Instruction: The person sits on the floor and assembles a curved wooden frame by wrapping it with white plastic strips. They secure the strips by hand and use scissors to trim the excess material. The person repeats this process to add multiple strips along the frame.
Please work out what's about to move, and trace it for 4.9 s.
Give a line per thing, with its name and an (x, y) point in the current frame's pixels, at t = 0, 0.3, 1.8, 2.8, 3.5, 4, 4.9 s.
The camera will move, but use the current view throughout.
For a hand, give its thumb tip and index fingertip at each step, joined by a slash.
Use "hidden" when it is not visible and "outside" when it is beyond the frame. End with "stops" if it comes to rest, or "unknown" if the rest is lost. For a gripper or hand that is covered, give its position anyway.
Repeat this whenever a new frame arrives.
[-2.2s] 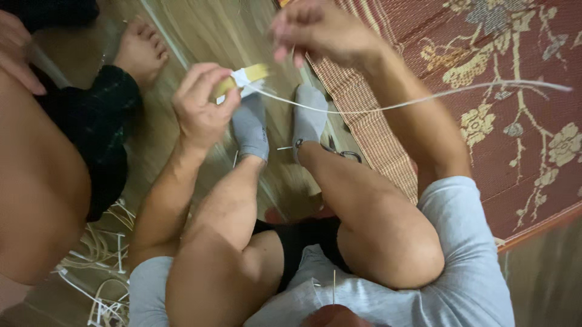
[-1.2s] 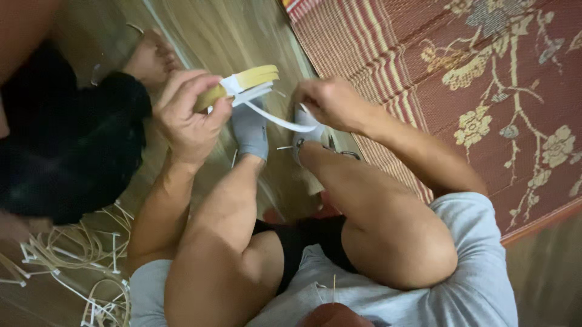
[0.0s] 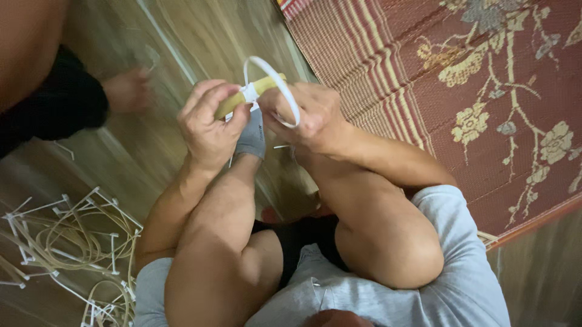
curved wooden frame with white crossbar: (244, 95) (245, 97) (265, 112) (267, 118) (244, 100) (251, 104) (248, 108)
white plastic strip: (280, 84) (281, 85) (266, 144) (261, 71) (293, 184) (254, 189) (251, 39)
left hand: (244, 103)/(235, 87) (248, 103)/(239, 89) (246, 117)/(243, 103) (246, 123)/(250, 116) (223, 109)/(229, 97) (247, 108)/(241, 97) (250, 115)/(243, 102)
right hand: (260, 110)/(265, 106) (261, 110)/(264, 104) (259, 99)/(257, 84) (270, 39)/(268, 40) (256, 124)/(253, 121) (260, 135)/(253, 128) (247, 95)/(242, 84)

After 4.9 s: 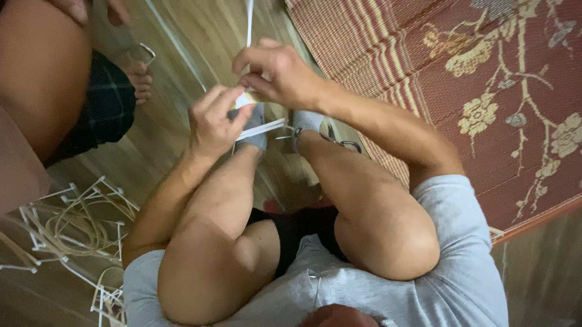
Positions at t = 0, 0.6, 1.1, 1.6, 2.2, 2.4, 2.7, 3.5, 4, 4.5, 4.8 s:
curved wooden frame with white crossbar: (247, 98) (249, 92) (242, 95) (241, 102) (237, 104) (224, 104) (232, 99) (229, 98) (226, 93) (229, 92) (233, 100)
white plastic strip: (249, 27) (252, 63) (251, 88) (242, 74) (244, 72) (243, 105) (253, 106) (200, 126) (213, 141) (211, 93) (213, 123)
left hand: (250, 106)/(243, 92) (236, 102)/(230, 100) (234, 104)/(229, 94) (239, 103)/(231, 92) (244, 110)/(230, 100) (239, 106)/(231, 94) (235, 106)/(233, 103) (191, 144)/(178, 136) (215, 199)/(213, 182) (226, 124)/(222, 122) (228, 112)/(224, 112)
right hand: (246, 85)/(241, 74) (247, 105)/(248, 63) (242, 102)/(241, 75) (241, 98)/(241, 74) (242, 90)/(247, 68) (241, 108)/(244, 94) (242, 115)/(245, 80) (248, 102)/(247, 72) (246, 95)/(242, 79) (243, 99)/(239, 88) (244, 104)/(241, 91)

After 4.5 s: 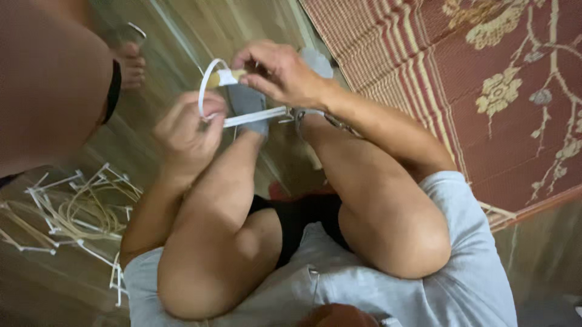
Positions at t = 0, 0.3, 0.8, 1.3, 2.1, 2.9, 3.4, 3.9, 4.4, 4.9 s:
curved wooden frame with white crossbar: (226, 78) (230, 87) (227, 90) (223, 92) (219, 96) (222, 105) (214, 105) (212, 98) (220, 96) (221, 77)
white plastic strip: (205, 80) (208, 113) (207, 118) (203, 122) (194, 87) (233, 139) (181, 57) (152, 53) (97, 32) (204, 121)
left hand: (222, 113)/(217, 111) (225, 100)/(220, 101) (222, 101)/(221, 104) (216, 105)/(214, 102) (217, 107)/(210, 89) (217, 91)/(219, 91) (100, 29)/(117, 35) (159, 52)/(158, 55) (214, 86)/(214, 84) (217, 85)/(213, 77)
right hand: (240, 86)/(236, 74) (241, 91)/(238, 77) (240, 96)/(238, 88) (238, 98)/(235, 92) (236, 97)/(236, 93) (244, 105)/(236, 105) (245, 105)/(237, 104) (243, 100)/(237, 98) (247, 104)/(238, 99) (237, 74)/(239, 78)

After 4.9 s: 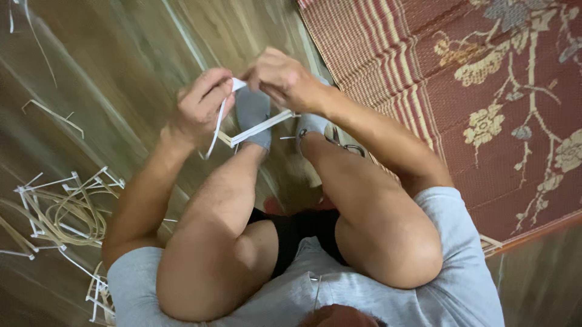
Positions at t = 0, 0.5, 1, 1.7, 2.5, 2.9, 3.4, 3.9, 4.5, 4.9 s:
curved wooden frame with white crossbar: (238, 84) (252, 66) (251, 71) (253, 72) (250, 78) (248, 76) (249, 84) (202, 41) (251, 47) (253, 72)
white plastic strip: (218, 125) (238, 125) (243, 120) (239, 133) (249, 138) (250, 140) (253, 142) (209, 79) (292, 144) (291, 161)
left hand: (233, 92)/(231, 84) (234, 99)/(241, 75) (237, 105)/(243, 80) (237, 103)/(242, 81) (234, 105)/(230, 84) (232, 101)/(229, 85) (238, 106)/(233, 90) (171, 69)/(169, 59) (270, 83)/(281, 75) (273, 106)/(284, 96)
right hand: (253, 83)/(256, 86) (239, 98)/(247, 110) (239, 105)/(249, 107) (238, 100)/(247, 108) (238, 103)/(242, 109) (238, 111)/(244, 117) (242, 114)/(245, 117) (276, 116)/(270, 109) (280, 89)/(269, 78) (279, 109)/(270, 104)

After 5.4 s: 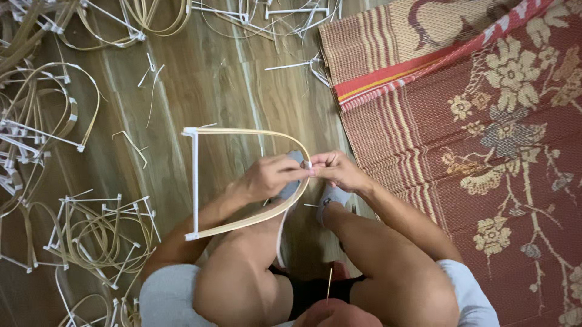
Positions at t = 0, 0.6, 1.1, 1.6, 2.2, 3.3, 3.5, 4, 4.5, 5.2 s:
curved wooden frame with white crossbar: (298, 145) (296, 147) (295, 159) (297, 161) (296, 162) (297, 164) (298, 166) (295, 161) (296, 166) (298, 156)
white plastic strip: (284, 223) (276, 157) (283, 179) (291, 172) (291, 168) (292, 172) (294, 170) (296, 167) (251, 126) (253, 149)
left hand: (294, 176)/(304, 170) (282, 184)/(284, 182) (279, 193)/(280, 190) (286, 181)/(285, 177) (288, 176)/(288, 172) (286, 185)/(288, 178) (289, 181)/(288, 178) (293, 164)/(293, 152) (230, 113)/(227, 119) (289, 153)/(284, 152)
right hand: (311, 170)/(305, 169) (306, 171)/(300, 168) (299, 173)/(292, 168) (299, 176)/(292, 171) (298, 177)/(291, 170) (299, 182)/(294, 176) (299, 181)/(294, 176) (300, 180)/(294, 175) (297, 177)/(289, 169) (298, 168)/(290, 159)

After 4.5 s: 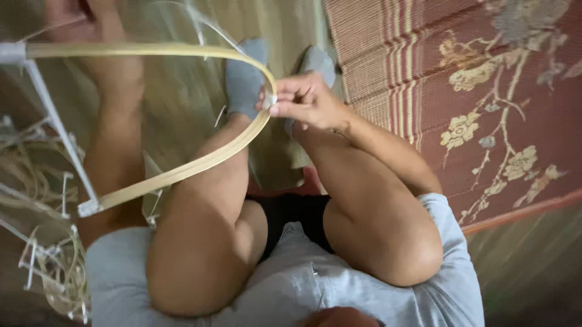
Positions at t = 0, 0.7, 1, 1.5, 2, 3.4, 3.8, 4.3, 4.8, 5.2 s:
curved wooden frame with white crossbar: (271, 86) (275, 73) (275, 69) (182, 93) hidden (216, 12) (197, 8) (188, 17) (186, 13) (186, 12)
white plastic strip: (195, 16) (204, 60) (199, 55) hidden hidden outside outside (220, 43) (248, 34) (257, 37)
black scissors: hidden hidden hidden (337, 132) (337, 132) hidden (374, 107) (259, 103) (251, 96) (255, 86)
left hand: outside (260, 66)/(253, 66) (250, 38)/(252, 45) (238, 49)/(245, 56) outside/(181, 11) (202, 29)/(214, 22) (216, 35)/(206, 38) (215, 42)/(204, 38) (228, 42)/(196, 18) (237, 45)/(200, 16)
right hand: (273, 105)/(262, 91) (274, 91)/(262, 77) (276, 84)/(262, 70) (317, 66)/(317, 76) (306, 107)/(301, 112) (374, 170)/(376, 160) (359, 118)/(383, 113) (261, 131)/(260, 115) (252, 125)/(255, 130) (265, 104)/(276, 123)

